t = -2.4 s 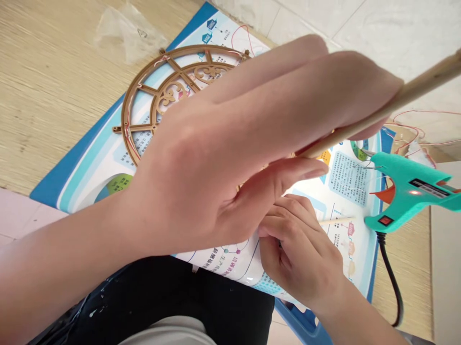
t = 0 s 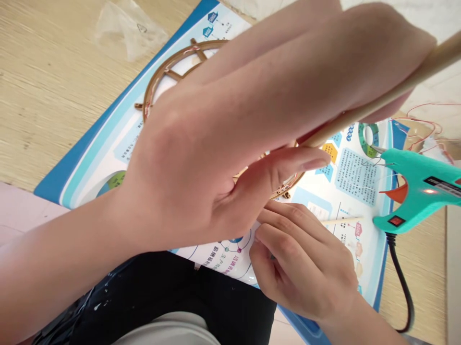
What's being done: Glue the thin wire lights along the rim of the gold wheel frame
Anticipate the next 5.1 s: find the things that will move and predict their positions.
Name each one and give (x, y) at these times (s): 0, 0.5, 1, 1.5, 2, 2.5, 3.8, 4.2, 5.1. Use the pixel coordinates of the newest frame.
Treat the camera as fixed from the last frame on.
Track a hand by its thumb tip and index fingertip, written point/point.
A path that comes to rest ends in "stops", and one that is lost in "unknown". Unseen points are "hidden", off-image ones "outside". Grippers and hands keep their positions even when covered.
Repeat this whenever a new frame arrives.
gold wheel frame: (230, 115) (245, 116) stops
right hand: (257, 233)/(246, 235) (261, 228)/(251, 232) (266, 226)/(253, 234) (271, 216)/(259, 222) unknown

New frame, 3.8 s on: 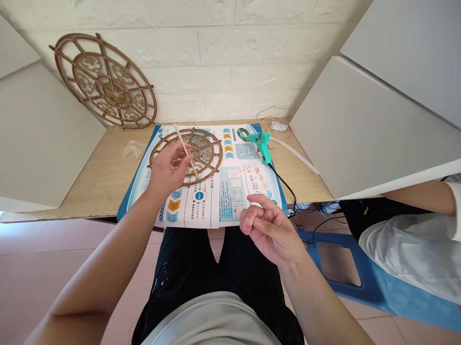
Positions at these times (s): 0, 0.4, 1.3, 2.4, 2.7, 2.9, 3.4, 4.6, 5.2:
long wooden stick: (187, 152) (186, 154) (185, 152) (186, 150) (187, 147) (193, 145) (210, 141) (205, 146) (198, 144)
left hand: (192, 156)/(191, 150) (191, 157)/(190, 150) (192, 156)/(190, 149) (190, 154)/(192, 147) (190, 153)/(194, 146) (192, 154)/(196, 142) (194, 181)/(196, 180) (190, 179)/(197, 177) (190, 180)/(195, 181)
right hand: (254, 220)/(249, 199) (245, 218)/(247, 192) (246, 214)/(247, 186) (225, 204)/(215, 188) (198, 170)/(195, 164) (193, 167)/(193, 169) (196, 168)/(193, 169) (195, 170)/(194, 169) (192, 171)/(193, 167)

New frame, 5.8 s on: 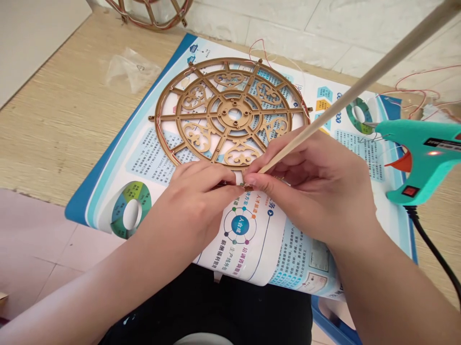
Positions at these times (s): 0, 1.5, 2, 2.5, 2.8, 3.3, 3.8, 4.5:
long wooden stick: (335, 108) (341, 145) (325, 143) (326, 121) (346, 106) (365, 78) (255, 105) (244, 113)
left hand: (230, 193)/(246, 194) (227, 192)/(245, 195) (229, 191)/(247, 198) (228, 192)/(241, 201) (228, 192)/(245, 195) (221, 191)/(247, 194) stops
right hand: (248, 180)/(260, 176) (255, 178)/(251, 181) (250, 178)/(251, 187) (243, 178)/(254, 193) (245, 175)/(248, 185) (247, 175)/(250, 177) (239, 155)/(241, 160) (229, 149)/(241, 148)

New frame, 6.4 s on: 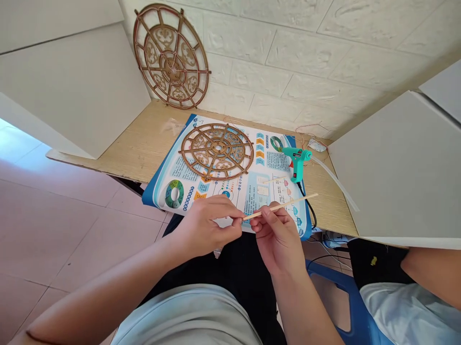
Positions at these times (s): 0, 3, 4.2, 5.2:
long wooden stick: (278, 207) (253, 161) stops
teal hot glue gun: (297, 159) hidden (268, 193) (273, 188)
left hand: (237, 216)/(246, 223) (214, 177)/(219, 179) stops

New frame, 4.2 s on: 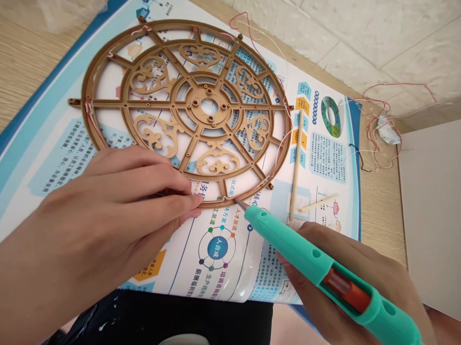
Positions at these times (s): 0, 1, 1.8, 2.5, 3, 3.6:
teal hot glue gun: (331, 276) (343, 261) (344, 261) (344, 261) (343, 264) (341, 265)
left hand: (188, 214)/(199, 215) (184, 212)/(193, 214) (187, 223)/(201, 212) (170, 222)/(192, 210) (180, 221)/(203, 205) (184, 220)/(201, 209)
right hand: (293, 259)/(280, 242) (295, 248)/(300, 251) (298, 253)/(302, 255) (300, 251)/(312, 258) (297, 256)/(311, 263) (296, 256)/(306, 265)

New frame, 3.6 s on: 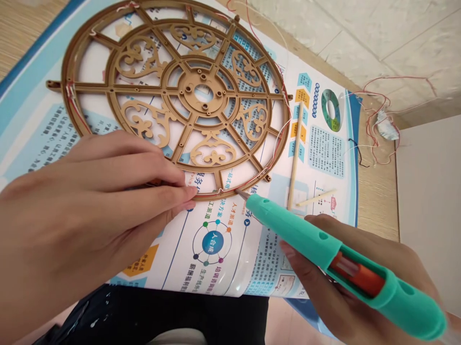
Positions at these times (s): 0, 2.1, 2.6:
teal hot glue gun: (340, 259) outside (413, 145)
left hand: (178, 213)/(196, 202) (182, 211)/(188, 213) (194, 216)/(195, 207)
right hand: (293, 250)/(304, 258) (452, 205)/(448, 203) (392, 147)/(377, 143)

